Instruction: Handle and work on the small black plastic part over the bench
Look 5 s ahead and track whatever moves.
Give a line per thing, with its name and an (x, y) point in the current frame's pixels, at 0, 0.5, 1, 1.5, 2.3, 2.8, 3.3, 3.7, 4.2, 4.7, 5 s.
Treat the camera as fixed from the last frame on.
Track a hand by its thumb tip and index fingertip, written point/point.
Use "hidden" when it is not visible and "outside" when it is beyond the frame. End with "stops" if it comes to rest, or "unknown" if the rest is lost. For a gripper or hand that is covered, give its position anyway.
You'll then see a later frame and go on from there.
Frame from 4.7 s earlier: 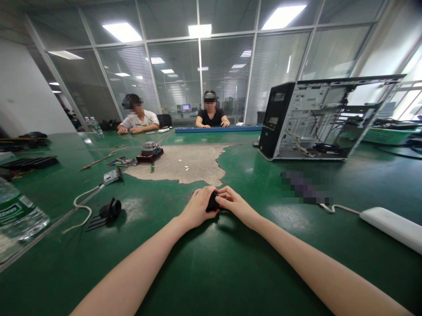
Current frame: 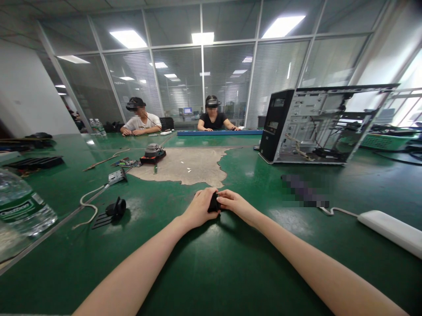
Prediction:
right hand: (218, 200)/(218, 197) (219, 198)/(218, 196) (219, 198)/(218, 196) (218, 198)/(218, 196) (226, 198)/(225, 191) (217, 206)/(218, 199) (217, 206)/(216, 198) (216, 200)/(216, 198) (216, 200)/(216, 196) (217, 200)/(218, 198) (216, 204)/(218, 199)

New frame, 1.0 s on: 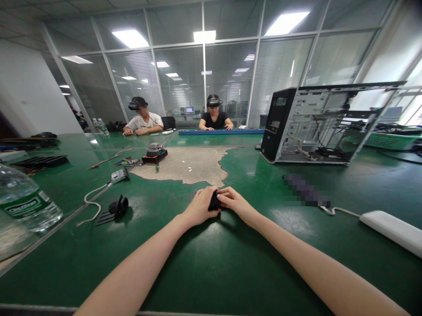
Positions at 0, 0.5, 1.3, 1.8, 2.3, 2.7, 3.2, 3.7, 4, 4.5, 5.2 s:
right hand: (220, 197)/(219, 195) (219, 197)/(219, 195) (226, 197)/(225, 190) (217, 205)/(219, 198) (217, 205)/(217, 197) (217, 199)/(216, 197) (217, 199)/(217, 195) (218, 199)/(218, 197) (217, 203)/(219, 198) (217, 198)/(217, 195) (218, 199)/(218, 196)

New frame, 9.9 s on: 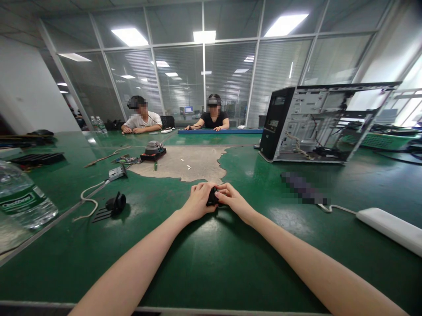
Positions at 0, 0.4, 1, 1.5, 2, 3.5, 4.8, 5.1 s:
right hand: (217, 193)/(217, 190) (216, 195)/(218, 191) (217, 194)/(217, 190) (217, 196)/(218, 191) (216, 198)/(218, 191) (216, 195)/(218, 190) (212, 202)/(216, 192) (214, 194)/(216, 190)

